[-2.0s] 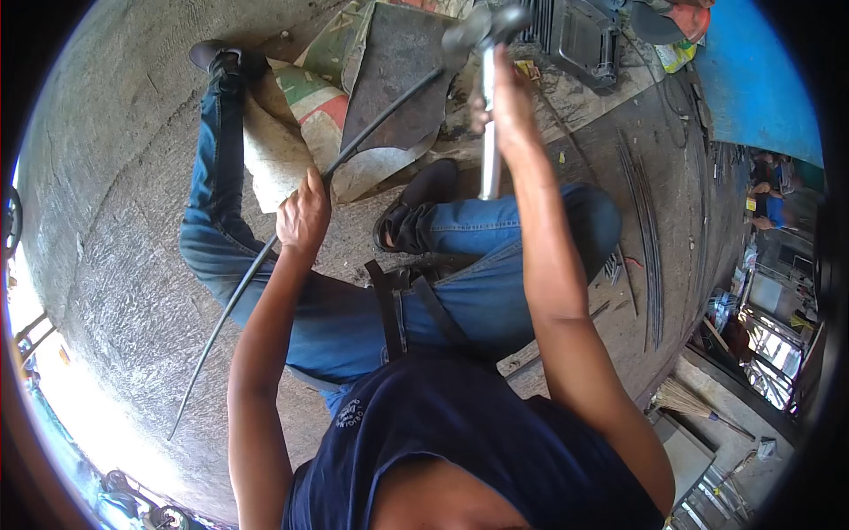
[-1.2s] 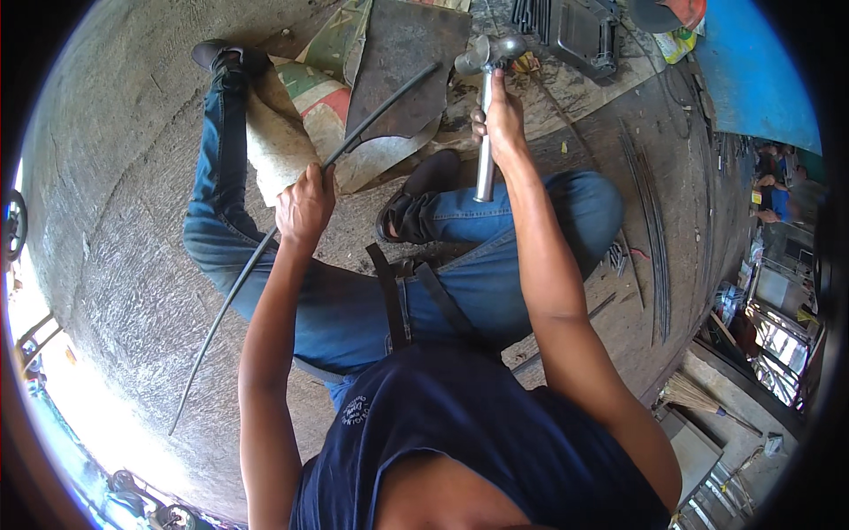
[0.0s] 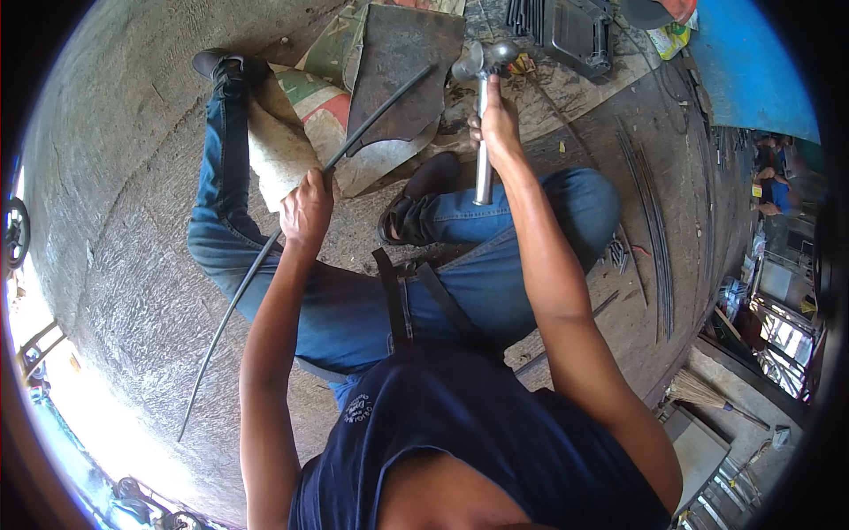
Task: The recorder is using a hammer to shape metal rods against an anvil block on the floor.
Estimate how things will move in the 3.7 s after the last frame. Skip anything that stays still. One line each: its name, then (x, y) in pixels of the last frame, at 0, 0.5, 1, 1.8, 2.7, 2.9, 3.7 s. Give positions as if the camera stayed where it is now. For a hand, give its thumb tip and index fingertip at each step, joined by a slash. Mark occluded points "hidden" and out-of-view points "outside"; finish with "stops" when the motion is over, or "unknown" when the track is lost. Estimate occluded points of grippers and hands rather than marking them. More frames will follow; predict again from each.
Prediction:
ball-peen hammer with metal handle: (486, 109) (467, 101) (562, 42) (496, 136) (492, 133) (477, 134) (480, 152)
long thin metal rod: (313, 189) (314, 194) (314, 195) (315, 189) (321, 190) (310, 197) (231, 169)
left hand: (329, 173)/(316, 184) (330, 176)/(318, 173) (329, 180)/(316, 171) (334, 173)/(318, 170) (331, 177)/(314, 161) (322, 181)/(304, 164) (238, 147)/(234, 148)
right hand: (496, 75)/(479, 109) (471, 62)/(465, 102) (614, 0)/(544, 18) (511, 112)/(489, 126) (495, 127)/(493, 129) (484, 122)/(483, 128) (351, 126)/(347, 138)

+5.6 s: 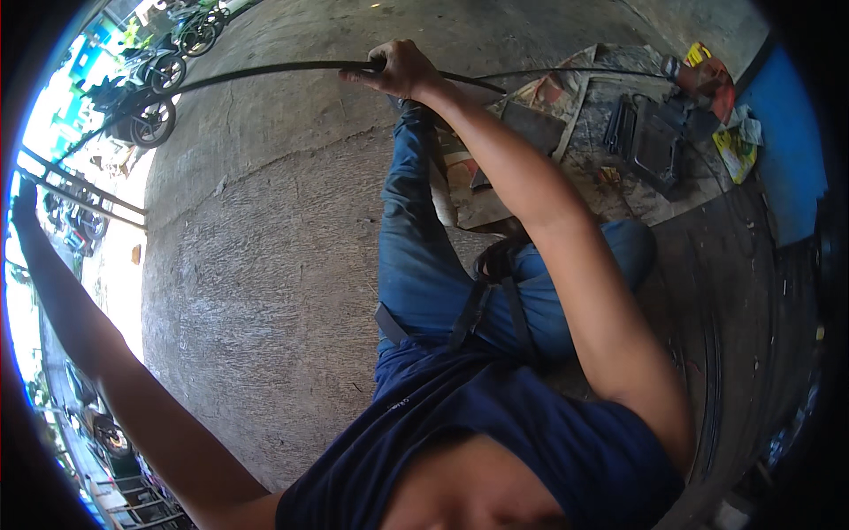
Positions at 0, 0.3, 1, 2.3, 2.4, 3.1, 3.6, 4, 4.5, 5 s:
long thin metal rod: (252, 72) (353, 144) (379, 208) (419, 199) (417, 199) (438, 187) (432, 181) (437, 190) (440, 188) (429, 193)
right hand: (347, 82)/(383, 81) (425, 125)/(451, 109) (464, 166)/(481, 150) (471, 167)/(482, 166) (469, 170)/(480, 169) (464, 167)/(472, 163) (463, 154)/(471, 146) (468, 168)/(474, 157) (472, 163)/(473, 142) (569, 109)/(585, 115)

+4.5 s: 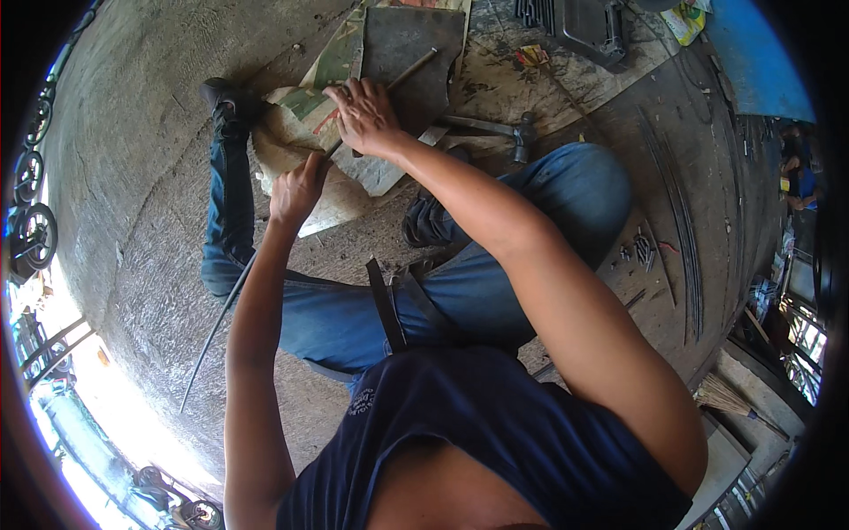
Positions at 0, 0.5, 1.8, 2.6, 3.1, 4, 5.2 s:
ball-peen hammer with metal handle: (491, 127) (491, 127) (509, 114) (458, 63) (441, 61) (456, 63) (456, 62)
right hand: (339, 116)/(330, 89) outside (525, 93)/(520, 94) (453, 23)/(459, 38) (429, 35)/(440, 57) (465, 24)/(463, 55) (443, 22)/(450, 53)

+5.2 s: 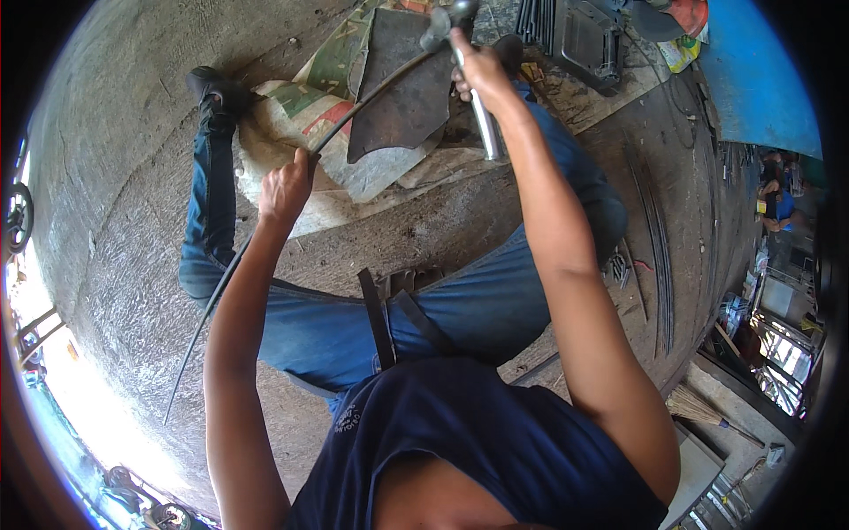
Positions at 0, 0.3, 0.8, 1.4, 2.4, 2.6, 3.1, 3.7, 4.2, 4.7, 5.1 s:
ball-peen hammer with metal handle: (471, 77) (489, 88) (479, 91) (467, 85) (465, 79) (475, 74) (459, 85) (466, 85) (468, 91) (497, 68) (458, 106)
right hand: (456, 32)/(457, 65) (486, 49)/(477, 64) (476, 57)/(469, 75) (451, 56)/(453, 83) (450, 49)/(458, 81) (472, 34)/(466, 66) (453, 53)/(461, 87) (467, 55)/(457, 90) (465, 60)/(459, 92) (519, 18)/(491, 56) (454, 70)/(457, 102)

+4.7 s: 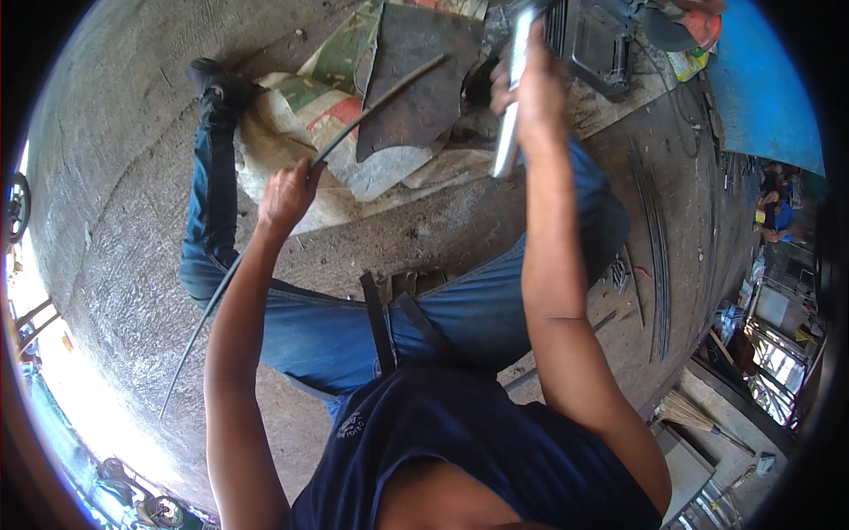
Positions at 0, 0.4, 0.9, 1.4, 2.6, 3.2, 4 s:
ball-peen hammer with metal handle: (517, 73) (470, 107) (479, 101) (513, 81) (469, 97) (479, 106) (569, 57)
left hand: (320, 167)/(307, 171) (317, 167)/(302, 176) (317, 168)/(305, 172) (317, 168)/(304, 174) (321, 165)/(312, 186) (317, 163)/(309, 194) (314, 165)/(305, 192)
right hand: (544, 23)/(511, 60) (468, 70)/(469, 104) (486, 66)/(470, 98) (538, 37)/(504, 68) (462, 66)/(462, 102) (485, 72)/(471, 105) (603, 5)/(555, 36)

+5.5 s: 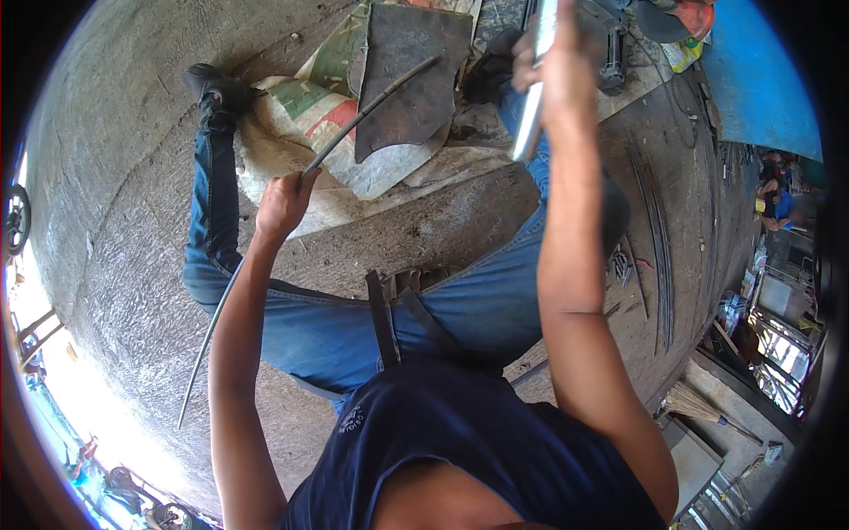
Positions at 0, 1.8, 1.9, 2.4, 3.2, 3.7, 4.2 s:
ball-peen hammer with metal handle: (543, 56) (472, 110) (473, 101) (477, 110) (474, 104) (456, 92) (461, 96)
right hand: outside/(533, 34) (463, 83)/(465, 118) (473, 73)/(462, 111) (483, 78)/(469, 108) (480, 70)/(467, 102) (458, 56)/(448, 91) (452, 57)/(459, 97)

